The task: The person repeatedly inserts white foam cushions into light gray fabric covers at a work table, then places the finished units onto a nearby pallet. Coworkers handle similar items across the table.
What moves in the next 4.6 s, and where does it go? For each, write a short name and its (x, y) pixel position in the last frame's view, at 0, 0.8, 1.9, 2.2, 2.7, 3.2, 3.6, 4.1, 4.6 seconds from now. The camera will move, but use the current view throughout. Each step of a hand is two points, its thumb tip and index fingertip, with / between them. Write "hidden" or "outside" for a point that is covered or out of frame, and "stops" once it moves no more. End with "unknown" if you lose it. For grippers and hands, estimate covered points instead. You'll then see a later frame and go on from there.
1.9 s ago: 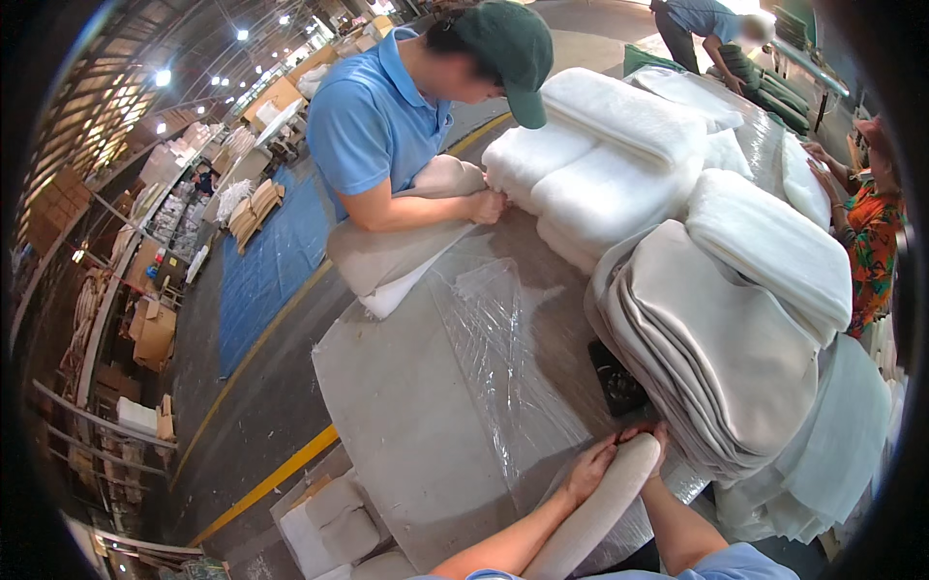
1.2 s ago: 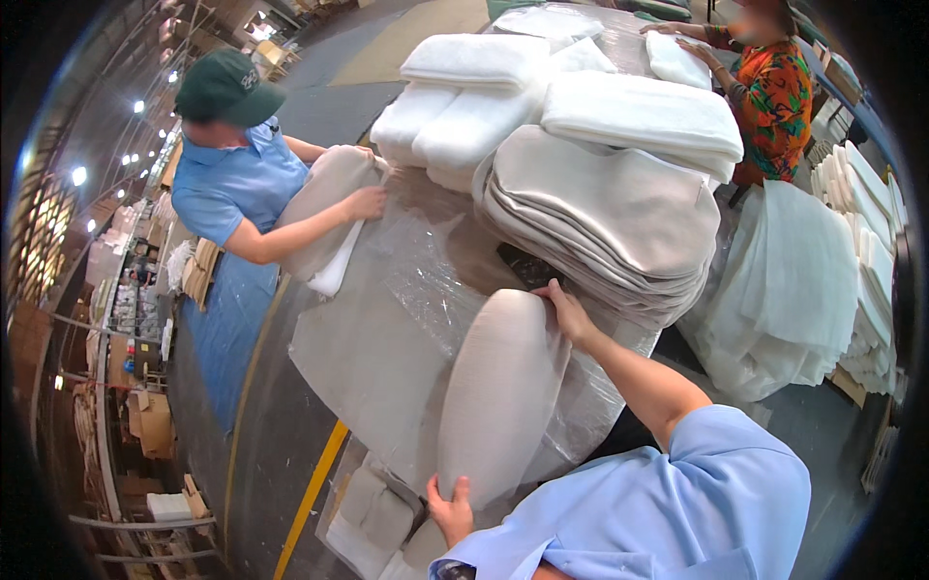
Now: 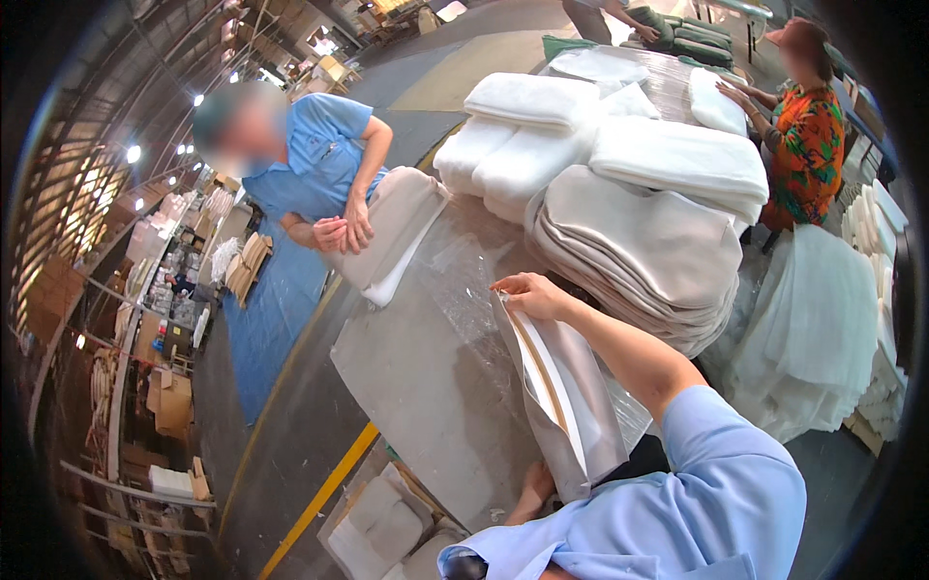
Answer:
foam cushion in light gray cover: (563, 399) (563, 392) (551, 395) (551, 397) (548, 396) (536, 390) (535, 388) (535, 391) (544, 398)
left hand: (543, 445)/(550, 442) (527, 370)/(520, 353) (565, 279)/(564, 302) (516, 251)/(527, 245) (528, 277)/(533, 285) (504, 277)/(524, 290) (477, 298)/(511, 299) (475, 297)/(500, 298) (475, 311)/(490, 297)
right hand: (508, 306)/(491, 288) (495, 302)/(493, 308) (517, 328)/(521, 335) (512, 328)/(512, 329) (509, 331)/(507, 331) (506, 339)/(504, 339) (505, 337)/(503, 336) (510, 277)/(491, 295) (471, 284)/(466, 278)

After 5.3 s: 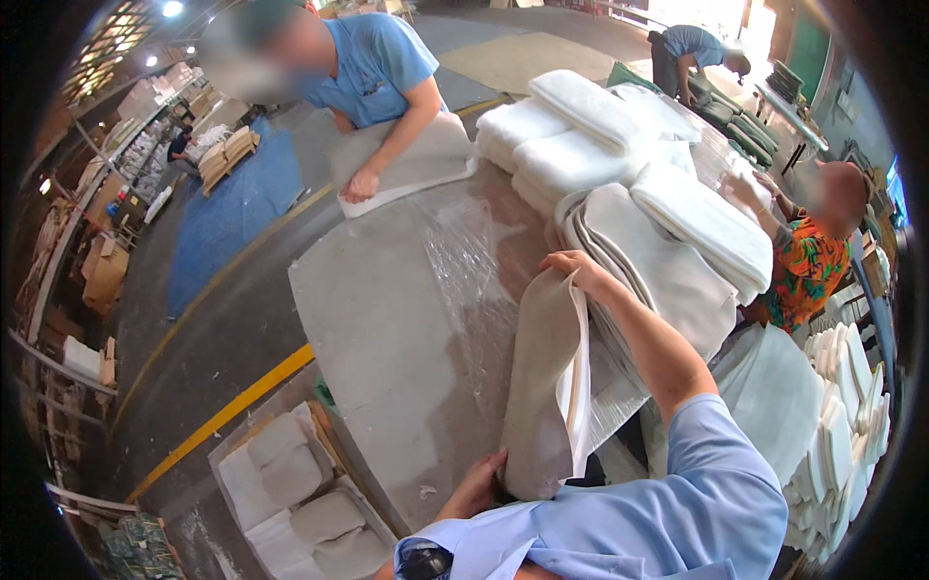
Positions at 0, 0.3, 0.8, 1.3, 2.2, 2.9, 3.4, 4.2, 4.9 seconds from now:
foam cushion in light gray cover: (546, 384) (496, 368) (516, 422) (538, 450) (534, 452) (528, 456) (527, 454) (534, 449) (520, 446)
left hand: (507, 449)/(520, 453) (417, 424)/(390, 407) (441, 479)/(422, 444) (472, 517)/(469, 472) (490, 413)/(478, 427) (477, 429)/(464, 440) (475, 419)/(464, 431) (510, 457)/(514, 436) (437, 480)/(422, 477)
right hand: (546, 258)/(539, 271) (571, 254)/(552, 258) (611, 339)/(595, 360) (574, 396)/(582, 391) (538, 377)/(539, 389) (535, 371)/(538, 382) (535, 371)/(540, 382) (533, 453)/(526, 433) (604, 397)/(609, 391)

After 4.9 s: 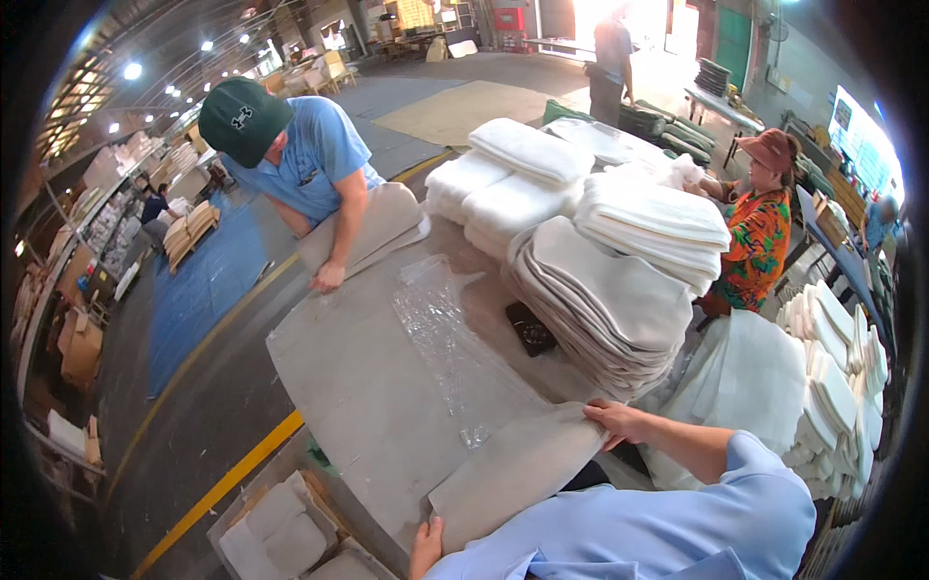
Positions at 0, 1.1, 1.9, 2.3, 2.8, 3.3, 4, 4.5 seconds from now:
foam cushion in light gray cover: (515, 471) (518, 463) (518, 456) (518, 455) (525, 456) (525, 453) (523, 462) (516, 467)
left hand: (442, 517)/(426, 518) (409, 471)/(438, 468) (475, 460)/(461, 459) (477, 458)/(466, 462) (489, 444)/(474, 437) (481, 440)/(474, 442) (488, 437)/(483, 435) (477, 445)/(468, 443)
right hand: (585, 411)/(591, 406) (543, 472)/(508, 455) (530, 493)/(501, 477) (534, 487)/(506, 476) (533, 501)/(508, 482) (529, 497)/(514, 484) (505, 433)/(485, 412) (505, 435)/(513, 435)

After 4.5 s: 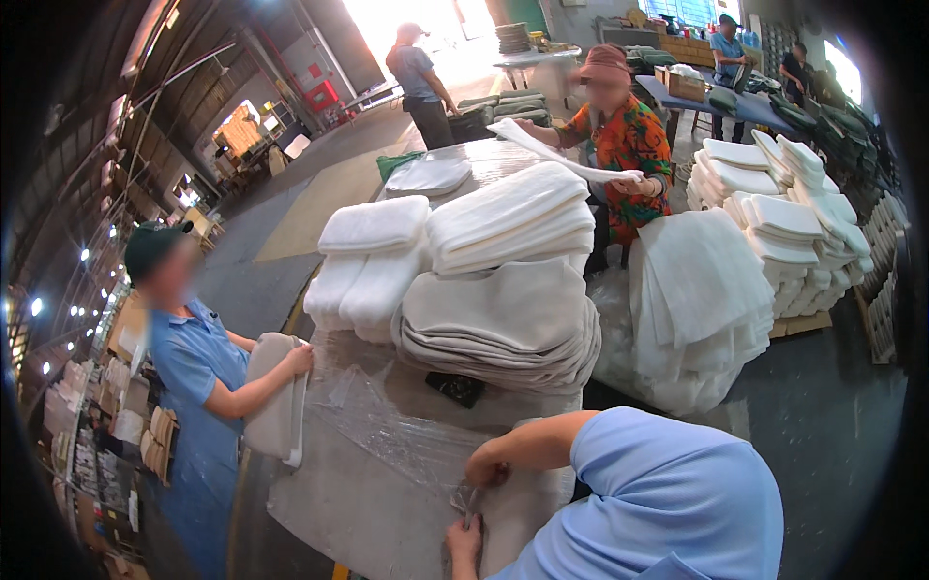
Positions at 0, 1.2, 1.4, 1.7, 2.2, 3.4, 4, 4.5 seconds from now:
left hand: (472, 510)/(465, 512) (459, 505)/(459, 515) (459, 506)/(459, 516) (459, 505)/(457, 515) (465, 500)/(462, 509) (466, 505)/(465, 517) (466, 506)/(464, 518) (461, 529)/(459, 538)
right hand: (492, 486)/(499, 482) (465, 493)/(466, 488) (467, 492)/(467, 487) (470, 491)/(468, 486) (489, 200)/(500, 207) (475, 486)/(470, 483) stops

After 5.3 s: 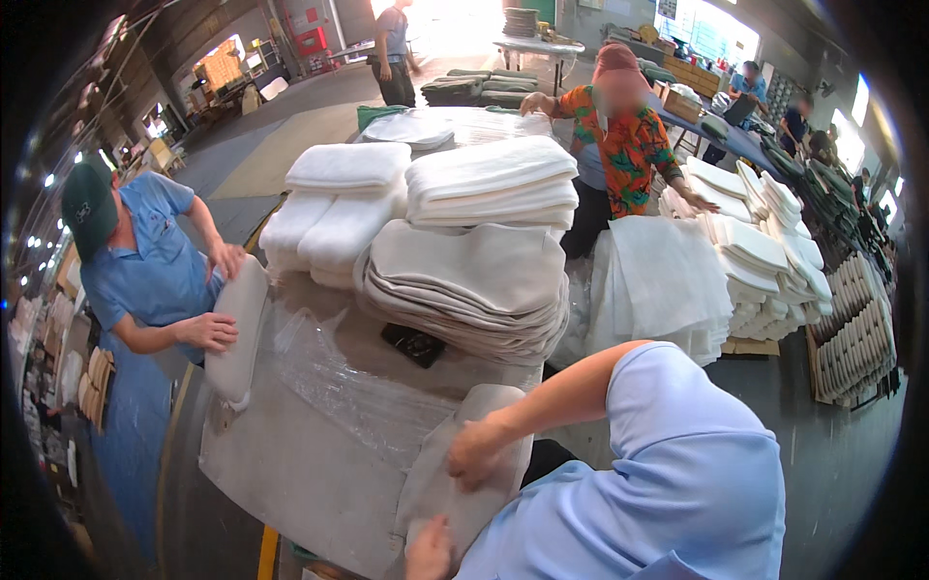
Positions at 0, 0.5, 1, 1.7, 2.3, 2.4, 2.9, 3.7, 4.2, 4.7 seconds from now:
foam cushion in light gray cover: (464, 481) (476, 482) (473, 478) (474, 488) (478, 490) (476, 490) (476, 491) (495, 502) (497, 507) (485, 506)
left hand: (442, 527)/(434, 513) (461, 513)/(443, 496) (421, 545)/(389, 531) (459, 534)/(443, 519) (471, 502)/(448, 491) (467, 502)/(445, 491) (425, 534)/(401, 525) (427, 561)/(421, 562) (428, 556)/(423, 560) (418, 546)/(417, 550)
right hand: (463, 488)/(450, 473) (464, 494)/(451, 472) (484, 410)/(483, 387) (501, 476)/(489, 451) (484, 483)/(471, 457) (483, 481)/(470, 455) (484, 431)/(474, 406) (514, 425)/(523, 432) (506, 428)/(517, 427) (495, 419)/(498, 426)

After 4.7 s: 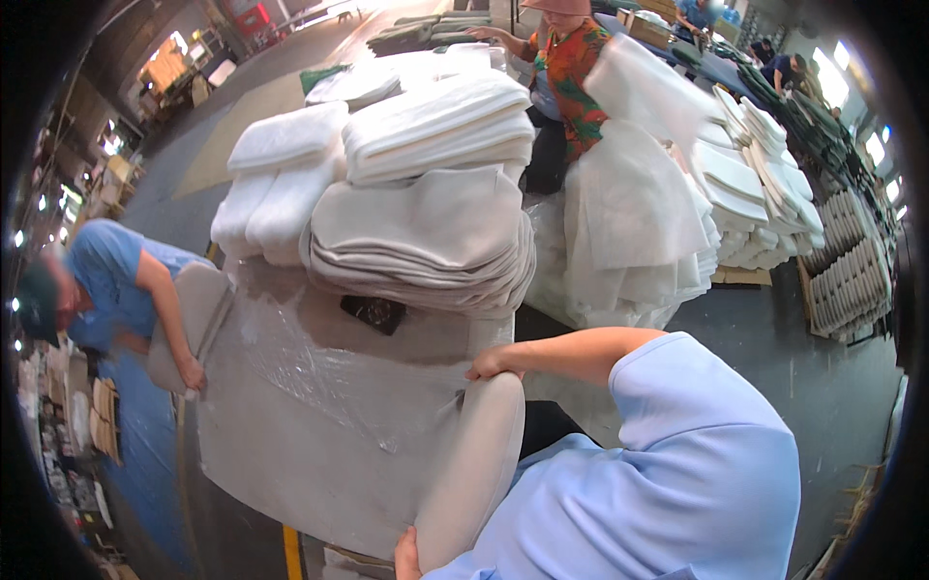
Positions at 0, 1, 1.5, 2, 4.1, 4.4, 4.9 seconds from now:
foam cushion in light gray cover: (470, 471) (449, 452) (449, 454) (379, 453) (363, 460) (363, 473) (355, 469)
right hand: (464, 380)/(470, 387) (439, 379)/(438, 383) (446, 374)/(453, 378) (445, 390)/(438, 366) (285, 445)/(283, 445) (302, 458)/(301, 460) (294, 456)/(292, 456)

